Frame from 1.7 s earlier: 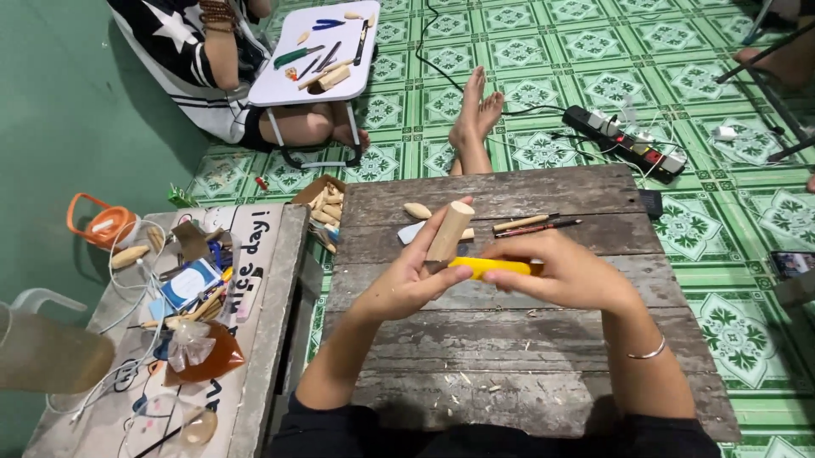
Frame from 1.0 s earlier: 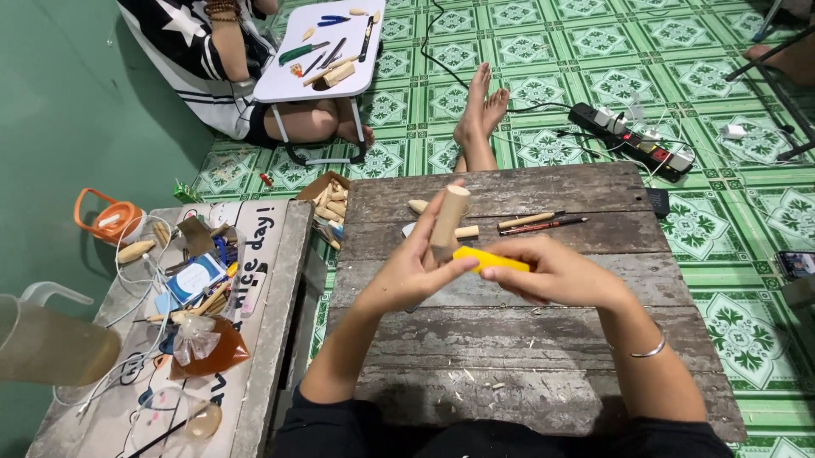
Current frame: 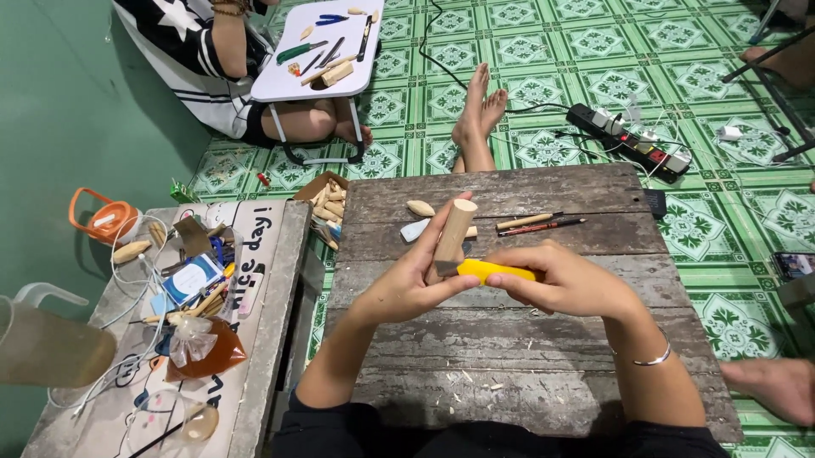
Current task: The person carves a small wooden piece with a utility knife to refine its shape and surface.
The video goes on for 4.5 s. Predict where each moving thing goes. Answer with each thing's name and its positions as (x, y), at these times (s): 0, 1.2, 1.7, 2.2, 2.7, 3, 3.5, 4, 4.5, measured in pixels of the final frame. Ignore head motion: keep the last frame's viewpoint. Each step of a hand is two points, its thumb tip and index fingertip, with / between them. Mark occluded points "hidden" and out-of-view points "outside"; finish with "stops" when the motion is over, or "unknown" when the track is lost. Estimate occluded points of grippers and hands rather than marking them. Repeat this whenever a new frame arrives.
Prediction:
thick wooden dowel: (453, 234) (447, 231) (435, 224) (456, 251) (432, 215) (418, 206) (430, 210) (432, 232) (481, 253)
yellow utility knife: (489, 271) (498, 259) (489, 247) (507, 268) (550, 262) (785, 180) outside outside (544, 313)
left hand: (477, 277)/(466, 183) (466, 267)/(458, 196) (460, 253)/(452, 189) (476, 286)/(480, 218) (457, 259)/(429, 161) (440, 239)/(408, 153) (446, 240)/(425, 161) (439, 232)/(456, 182) (478, 246)/(493, 209)
right hand: (502, 275)/(481, 278) (510, 267)/(493, 267) (500, 259)/(479, 253) (517, 278)/(503, 279) (563, 271)/(556, 273) (801, 191)/(802, 118) outside outside (564, 329)/(558, 321)

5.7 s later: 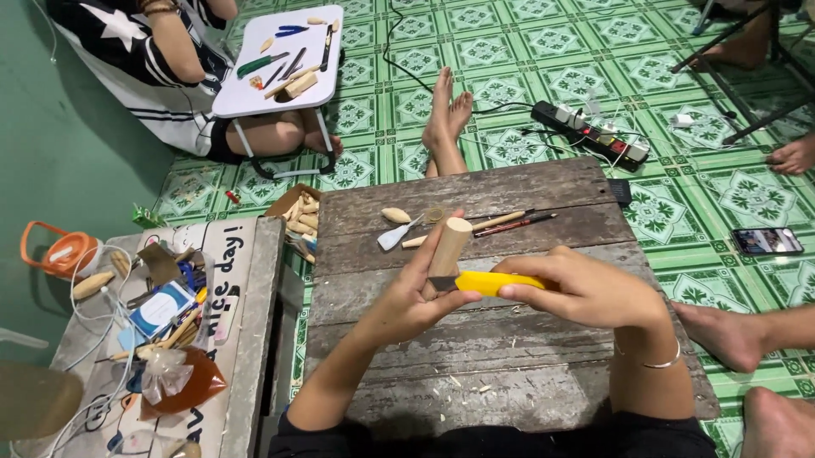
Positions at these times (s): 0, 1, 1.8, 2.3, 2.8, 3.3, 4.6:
thick wooden dowel: (447, 252) (435, 239) (435, 237) (420, 235) (418, 238) (424, 231) (417, 242)
yellow utility knife: (492, 282) (484, 267) (478, 265) (467, 267) stops
left hand: (475, 297)/(456, 203) (463, 275)/(439, 196) (465, 272)/(453, 242) (451, 268)/(439, 213) (454, 267)/(440, 214) (449, 264)/(432, 205) (451, 269)/(442, 219)
right hand: (510, 288)/(495, 295) (503, 274)/(484, 278) (495, 272)/(483, 282) (484, 273)/(469, 280) (483, 271)/(469, 276) (481, 267)/(472, 276) (483, 273)/(462, 271)

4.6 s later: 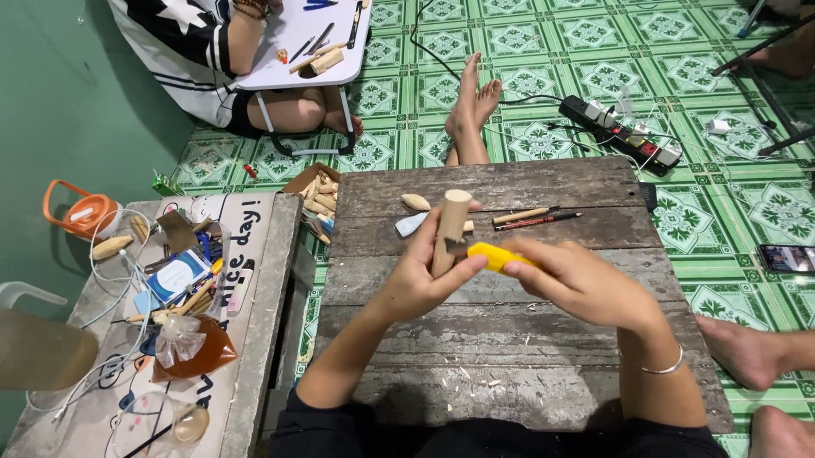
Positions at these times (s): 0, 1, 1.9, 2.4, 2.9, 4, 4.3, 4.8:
thick wooden dowel: (450, 230) (473, 236) (477, 239) (473, 246) (477, 250) (474, 249) stops
yellow utility knife: (498, 258) (501, 265) (504, 265) (495, 275) (501, 273) (520, 281) (518, 277) (520, 272)
left hand: (483, 261)/(477, 209) (503, 276)/(497, 206) (496, 280)/(494, 219) (494, 287)/(498, 216) (502, 284)/(498, 220) (503, 295)/(497, 206) (498, 293)/(495, 256) (503, 284)/(489, 247)
right hand: (515, 268)/(492, 263) (510, 277)/(507, 280) (522, 279)/(493, 256) (509, 287)/(491, 286) (519, 284)/(504, 283) (529, 301)/(528, 281) (527, 295)/(526, 275) (525, 292)/(523, 260)

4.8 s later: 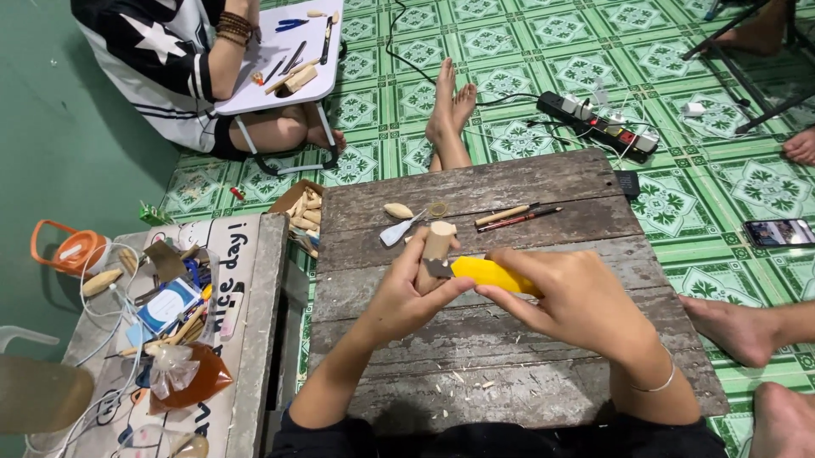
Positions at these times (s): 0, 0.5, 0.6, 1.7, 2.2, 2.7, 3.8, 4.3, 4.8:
yellow utility knife: (488, 274) (481, 270) (479, 267) (474, 259) (473, 270) (475, 263) (474, 270) (475, 284) (470, 277)
left hand: (471, 287)/(456, 252) (475, 281)/(455, 262) (472, 277)/(452, 262) (463, 267)/(447, 266) (466, 286)/(448, 273) (462, 276)/(444, 264) (458, 282)/(440, 273) (467, 298)/(465, 241) (464, 296)/(456, 230)
right hand: (494, 292)/(490, 261) (483, 284)/(483, 255) (480, 283)/(482, 253) (479, 275)/(477, 245) (481, 285)/(473, 259) (478, 278)/(477, 249) (476, 283)/(474, 253) (478, 299)/(474, 270) (478, 292)/(469, 259)

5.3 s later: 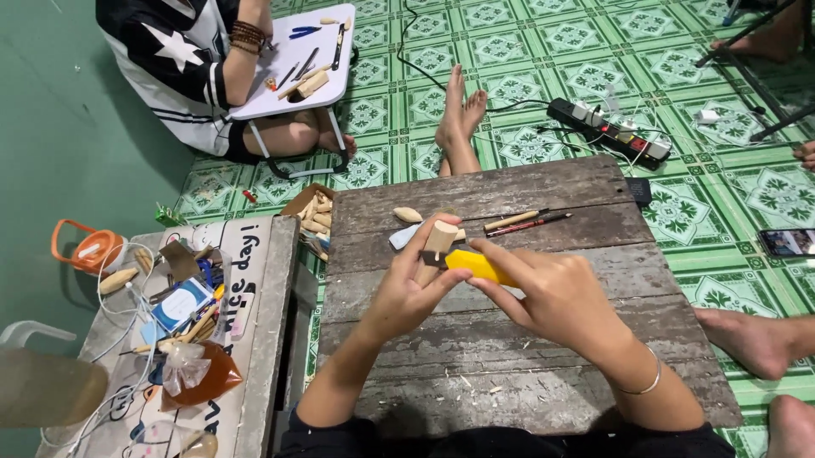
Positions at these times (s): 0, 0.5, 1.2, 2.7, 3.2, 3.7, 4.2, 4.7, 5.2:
thick wooden dowel: (436, 251) (431, 247) (434, 251) (427, 250) (424, 237) (422, 241) (430, 247) (427, 243) (423, 240)
left hand: (468, 277)/(458, 218) (458, 268)/(441, 210) (476, 280)/(458, 260) (414, 226)/(445, 204) (457, 284)/(426, 191) (455, 272)/(431, 193) (463, 289)/(446, 202) (462, 285)/(446, 203) (457, 279)/(441, 202)

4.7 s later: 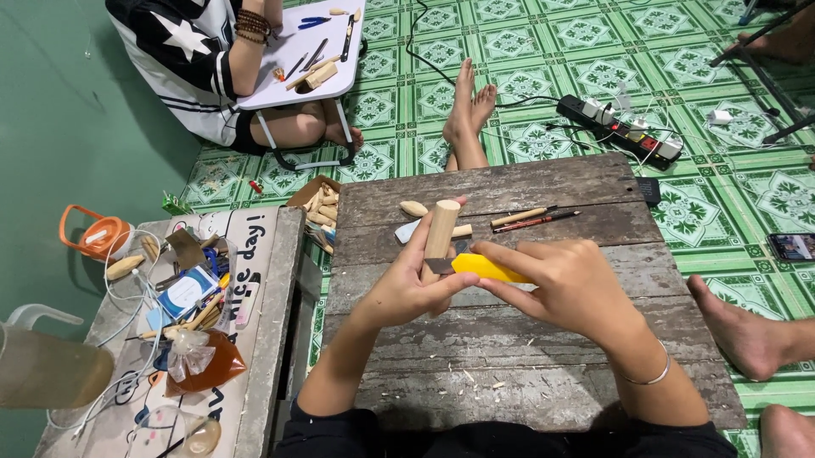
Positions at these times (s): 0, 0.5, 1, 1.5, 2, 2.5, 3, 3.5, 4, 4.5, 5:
thick wooden dowel: (438, 238) (434, 235) (435, 235) (428, 233) (423, 222) (429, 229) (429, 224) (427, 227) (436, 233) (441, 236) (437, 227)
yellow utility knife: (485, 267) (481, 266) (488, 258) (479, 272) (474, 252) (480, 266) (479, 259) (481, 258) (483, 269) (482, 267) (480, 258)
left hand: (473, 282)/(459, 197) (468, 275)/(453, 196) (472, 275)/(459, 199) (472, 279)/(456, 196) (459, 252)/(447, 194) (471, 277)/(457, 195) (466, 261)/(456, 201) (468, 258)/(457, 208) (472, 264)/(459, 207) (482, 276)/(469, 213) (473, 252)/(451, 188)
right hand: (487, 279)/(479, 251) (484, 277)/(477, 248) (487, 273)/(481, 240) (480, 285)/(472, 256) (472, 266)/(464, 232) (480, 279)/(472, 251) (473, 272)/(466, 240) (476, 273)/(466, 237) (479, 282)/(469, 251) (482, 278)/(471, 246) (478, 269)/(469, 237)

